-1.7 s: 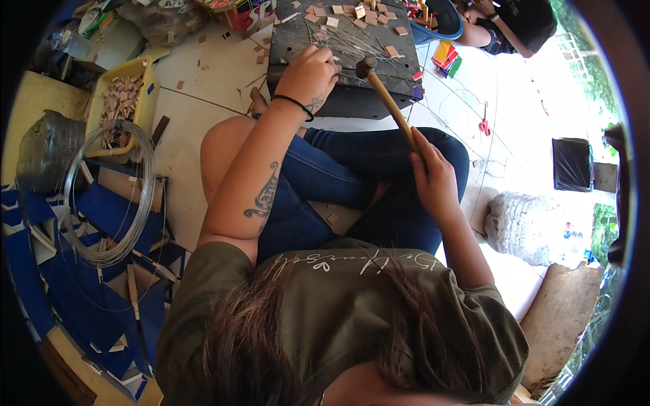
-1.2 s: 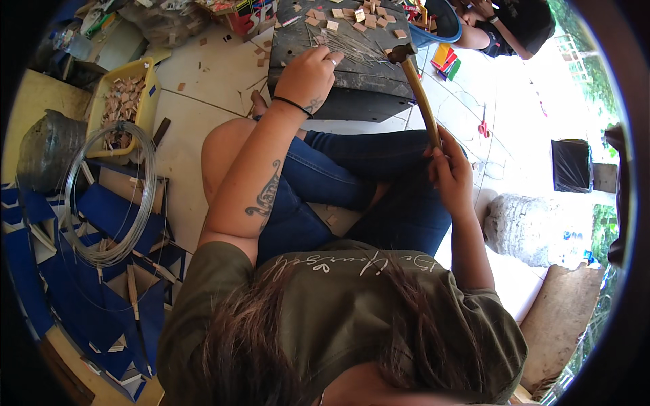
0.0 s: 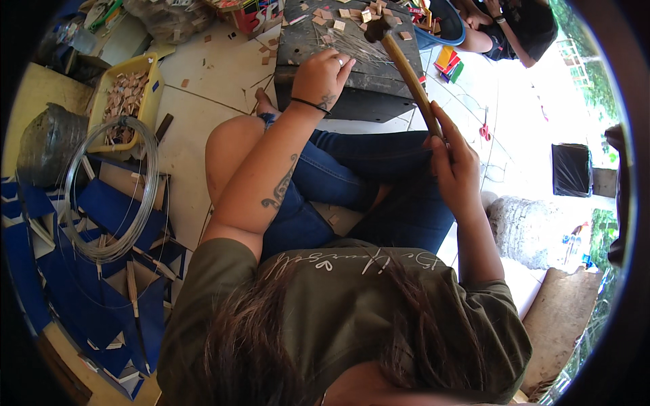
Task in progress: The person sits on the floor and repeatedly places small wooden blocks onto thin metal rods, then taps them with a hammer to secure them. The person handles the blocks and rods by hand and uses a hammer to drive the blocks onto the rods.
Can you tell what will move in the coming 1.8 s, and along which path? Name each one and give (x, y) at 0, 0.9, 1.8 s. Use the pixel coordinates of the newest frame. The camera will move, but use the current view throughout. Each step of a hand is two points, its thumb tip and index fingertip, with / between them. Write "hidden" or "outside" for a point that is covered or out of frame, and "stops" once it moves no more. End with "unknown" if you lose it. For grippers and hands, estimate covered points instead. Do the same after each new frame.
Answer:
wooden-handled hammer: (412, 83) (409, 78) (430, 61)
right hand: (434, 139)/(434, 104) (431, 135)/(429, 99) (441, 106)/(443, 78)

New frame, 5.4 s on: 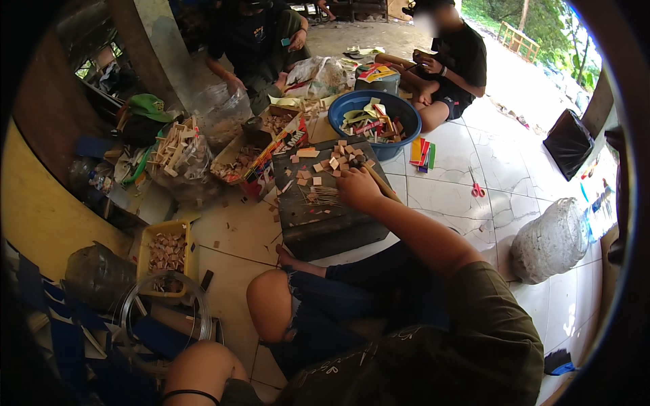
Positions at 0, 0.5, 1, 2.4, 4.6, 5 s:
thin metal rod: hidden hidden (343, 195) (354, 241) (339, 263) (333, 252)
right hand: (341, 192)/(341, 188) (343, 193)/(343, 192) (344, 201)/(346, 197) (364, 244)/(369, 238) unknown

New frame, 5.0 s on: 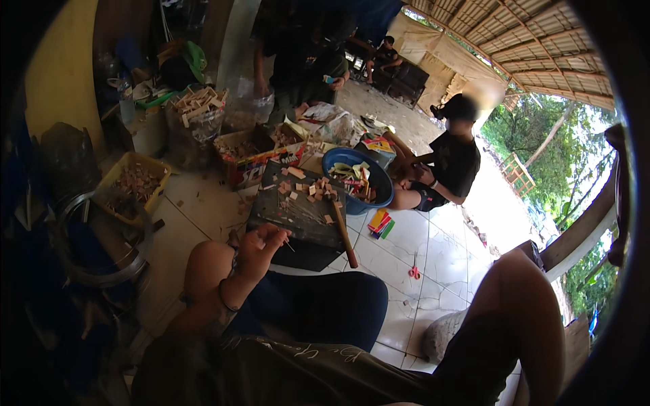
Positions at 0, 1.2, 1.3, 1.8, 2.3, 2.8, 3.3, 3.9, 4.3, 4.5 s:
thin metal rod: (288, 244) (331, 223) (330, 225) (336, 226) (303, 220) (301, 226) (306, 224) (298, 229) stops
small square wooden block: hidden hidden (321, 181) (323, 187) (291, 230) stops
left hand: (283, 233)/(287, 234) (322, 185)/(316, 180) (323, 187)/(318, 183) (325, 190)/(321, 186) (290, 234)/(288, 230) (292, 234)/(293, 228) stops

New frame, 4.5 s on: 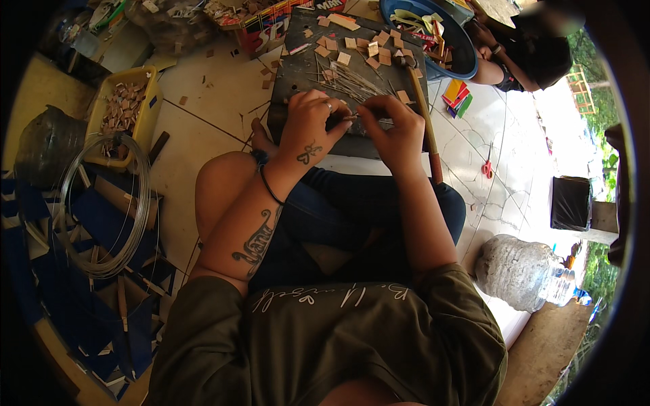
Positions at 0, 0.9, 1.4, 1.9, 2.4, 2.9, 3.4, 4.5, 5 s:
wooden-handled hammer: (424, 110) (424, 110) (424, 110) (424, 110) (425, 112) (437, 121) (420, 138) (418, 150) (426, 141)
thin metal rod: (354, 115) (357, 113) (355, 117) (354, 114) (366, 121) (362, 116) stops
small square wooden block: (348, 117) (352, 114) (349, 119) (351, 115) (362, 120) (358, 113) hidden hidden hidden
left hand: (347, 123)/(346, 114) (353, 120)/(351, 113) (350, 123)/(344, 115) (355, 121)/(349, 115) (364, 122)/(360, 118) (360, 118)/(358, 116) (357, 116)/(356, 114) (357, 114)/(353, 115) (358, 115)/(356, 111)
right hand: (362, 110)/(367, 106) (359, 107)/(366, 101) (360, 108)/(365, 103) (356, 110)/(362, 104) (423, 143)/(438, 126) (441, 172)/(441, 151) (433, 212)/(440, 182) (429, 212)/(436, 182) (433, 201)/(437, 175)

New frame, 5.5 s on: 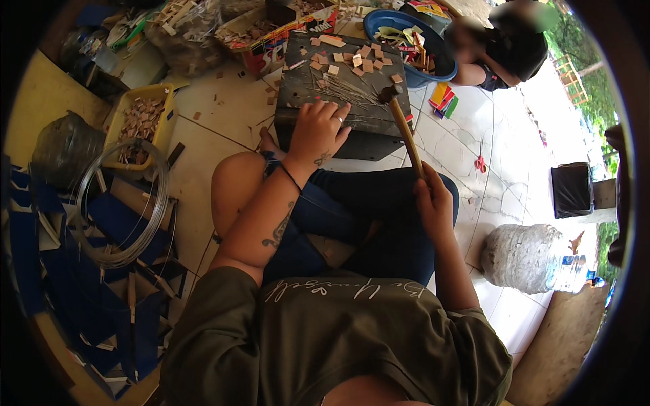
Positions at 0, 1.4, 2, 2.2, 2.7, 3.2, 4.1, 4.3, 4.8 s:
wooden-handled hammer: (408, 139) (396, 139) (402, 132) (409, 128) (407, 120) (405, 118) (419, 116) (408, 133) (401, 144)
thin metal rod: hidden (335, 106) (351, 102) (352, 103) (354, 108) (354, 110) (352, 111) (339, 114) (341, 120)
left hand: (346, 126)/(347, 113) (336, 114)/(336, 105) (352, 107)/(350, 106) (353, 108)/(350, 106) (353, 110)/(348, 111) (353, 111)/(350, 109) (351, 114)/(352, 109) (338, 121)/(339, 110) (336, 124)/(337, 115)
right hand: (418, 182)/(421, 163) (407, 183)/(411, 158) (418, 181)/(421, 154) (423, 181)/(427, 152) (427, 173)/(427, 143) (430, 168)/(425, 139) (435, 172)/(437, 142) (423, 182)/(425, 156) (415, 185)/(416, 159)

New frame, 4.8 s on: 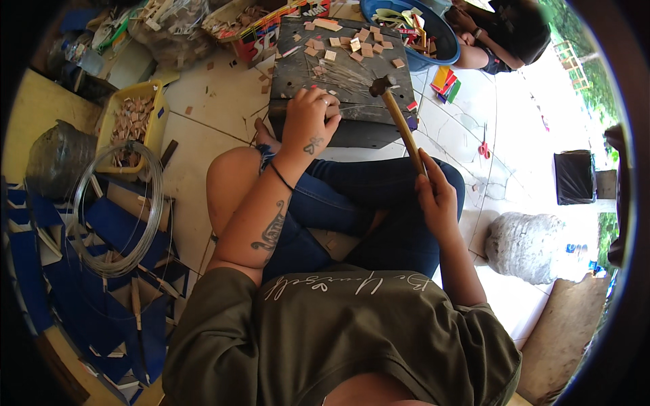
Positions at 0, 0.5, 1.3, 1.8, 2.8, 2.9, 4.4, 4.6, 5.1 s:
wooden-handled hammer: (405, 134) (378, 137) (384, 138) (408, 119) (390, 121) (391, 119) (405, 74) (400, 51) (400, 51)
thin metal rod: (340, 109) (336, 106) (341, 106) (342, 98) (347, 95) (347, 95) (322, 95) (269, 85) hidden
small square wooden block: hidden (329, 106) (331, 108) (338, 97) hidden hidden (317, 94) (265, 85) hidden
left hand: (335, 114)/(336, 104) (331, 109)/(328, 105) (333, 110)/(328, 107) (341, 97)/(340, 91) (345, 96)/(341, 95) (345, 96)/(341, 95) (318, 99)/(316, 91) (264, 91)/(261, 83) (134, 126)/(128, 123)
right hand: (420, 178)/(421, 150) (400, 180)/(398, 151) (407, 179)/(406, 152) (422, 170)/(426, 141) (420, 168)/(418, 133) (420, 167)/(417, 133) (401, 89)/(417, 69) (386, 79)/(393, 56) (357, 58)/(355, 44)

